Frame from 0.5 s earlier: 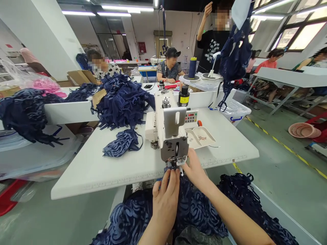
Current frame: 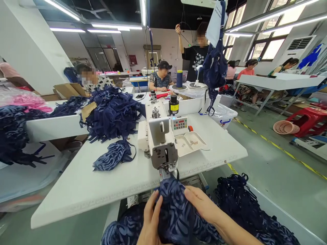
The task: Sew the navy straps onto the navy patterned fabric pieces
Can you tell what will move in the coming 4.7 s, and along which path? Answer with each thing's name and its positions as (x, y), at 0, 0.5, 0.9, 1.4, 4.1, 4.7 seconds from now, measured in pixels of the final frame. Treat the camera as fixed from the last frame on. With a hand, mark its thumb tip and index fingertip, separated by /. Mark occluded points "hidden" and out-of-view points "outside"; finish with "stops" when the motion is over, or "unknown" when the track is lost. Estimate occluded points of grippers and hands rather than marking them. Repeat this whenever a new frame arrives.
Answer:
navy patterned bra with straps: (175, 208) (127, 240) outside (115, 242) stops
navy patterned bra with straps: hidden (193, 222) (195, 215) (192, 231) (168, 222) (194, 230)
left hand: (175, 224)/(161, 194) outside/(88, 232) outside (185, 210)/(185, 221) (155, 205)/(160, 207) (173, 220)/(174, 200)
right hand: (184, 190)/(184, 204) (179, 193)/(178, 200) (183, 213)/(185, 213) (191, 219)/(192, 216) (185, 228)/(189, 222) (192, 220)/(197, 221)

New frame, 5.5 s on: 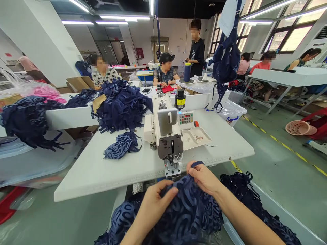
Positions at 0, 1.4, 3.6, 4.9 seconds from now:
navy patterned bra with straps: (184, 208) (175, 191) (138, 223) (130, 215)
navy patterned bra with straps: hidden (199, 203) (197, 207) (180, 193)
left hand: (176, 188)/(177, 187) (171, 181)/(177, 168) (125, 228)/(127, 215) (163, 188)/(175, 175)
right hand: (187, 169)/(187, 171) (172, 155)/(168, 154) (191, 195)/(192, 200) (175, 158)/(175, 159)

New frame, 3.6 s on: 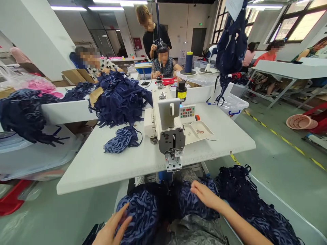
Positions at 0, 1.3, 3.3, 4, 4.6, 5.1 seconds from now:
navy patterned bra with straps: (140, 214) (132, 207) stops
navy patterned bra with straps: (197, 198) (181, 187) (157, 211) (182, 203) (181, 187) (181, 186)
left hand: (127, 218)/(130, 206) (164, 181)/(176, 169) (138, 189)/(144, 188) (176, 182)/(171, 186) (172, 176)/(178, 165) (171, 175)/(178, 164)
right hand: (192, 187)/(193, 192) (176, 152)/(176, 153) unknown

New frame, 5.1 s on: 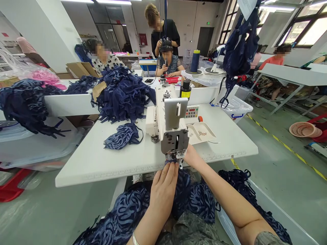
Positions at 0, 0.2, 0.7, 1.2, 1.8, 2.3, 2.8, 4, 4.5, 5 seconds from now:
navy patterned bra with straps: (181, 189) (182, 188) (181, 188) (180, 203) (132, 220) (132, 210) stops
navy patterned bra with straps: hidden hidden hidden hidden (194, 199) (200, 199) (197, 225) (203, 213) (191, 221) (190, 195)
left hand: (172, 177)/(178, 165) (171, 178)/(178, 165) (172, 176)/(179, 164) (170, 208)/(162, 182) outside (158, 214)/(161, 205) (185, 199)/(182, 208) (181, 187)/(182, 194) (193, 193)/(192, 198) (183, 179)/(181, 172)
right hand: (174, 149)/(171, 146) (174, 149)/(171, 146) (181, 153)/(179, 150) (202, 191)/(201, 204) (185, 191)/(186, 190) (179, 203)/(178, 197) (203, 207)/(204, 211) (210, 231)/(206, 220) (200, 186)/(190, 202) (188, 161)/(186, 164)

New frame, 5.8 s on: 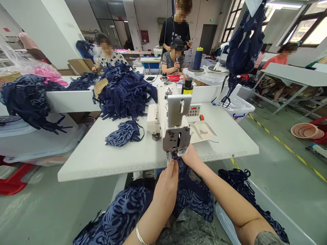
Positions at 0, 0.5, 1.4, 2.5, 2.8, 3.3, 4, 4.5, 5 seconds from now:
navy patterned bra with straps: (186, 185) (186, 184) (175, 203) (191, 200) (187, 194) (186, 189) (182, 186) (181, 193) (144, 196)
left hand: (169, 178)/(177, 162) (168, 177)/(177, 164) (157, 188)/(162, 189) (173, 171)/(173, 168) (174, 174)/(181, 165) (172, 175)/(179, 164) (173, 175)/(179, 164) (179, 192)/(178, 170) (112, 204)/(121, 182)
right hand: (176, 145)/(171, 138) (177, 145)/(172, 140) (181, 197)/(188, 200) (185, 160)/(183, 165) (180, 155)/(180, 156) (176, 149)/(176, 150) (178, 147)/(176, 149) (186, 173)/(184, 180) (185, 174)/(181, 180)

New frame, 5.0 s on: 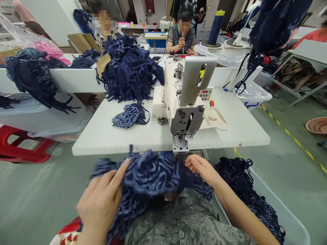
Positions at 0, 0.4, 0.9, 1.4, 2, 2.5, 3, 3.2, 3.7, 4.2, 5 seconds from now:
navy patterned bra with straps: (151, 174) (137, 188) (138, 181) stops
navy patterned bra with straps: (201, 187) (195, 177) (196, 179) (193, 188) (192, 167) (188, 165) (189, 165) (189, 166) (186, 162) (168, 173) (193, 188)
left hand: (120, 178)/(128, 160) (115, 213)/(118, 197) (171, 172)/(173, 167) (197, 175)/(198, 176) (174, 158)/(185, 149) unknown
right hand: (190, 158)/(185, 162) (181, 179)/(181, 177) (207, 172)/(208, 177) (210, 174)/(189, 173) (189, 134)/(187, 137) (183, 131)/(177, 130) (182, 131)/(177, 128) (182, 130)/(177, 128) (189, 135)/(186, 139) (188, 179)/(195, 180) (196, 164)/(205, 178)

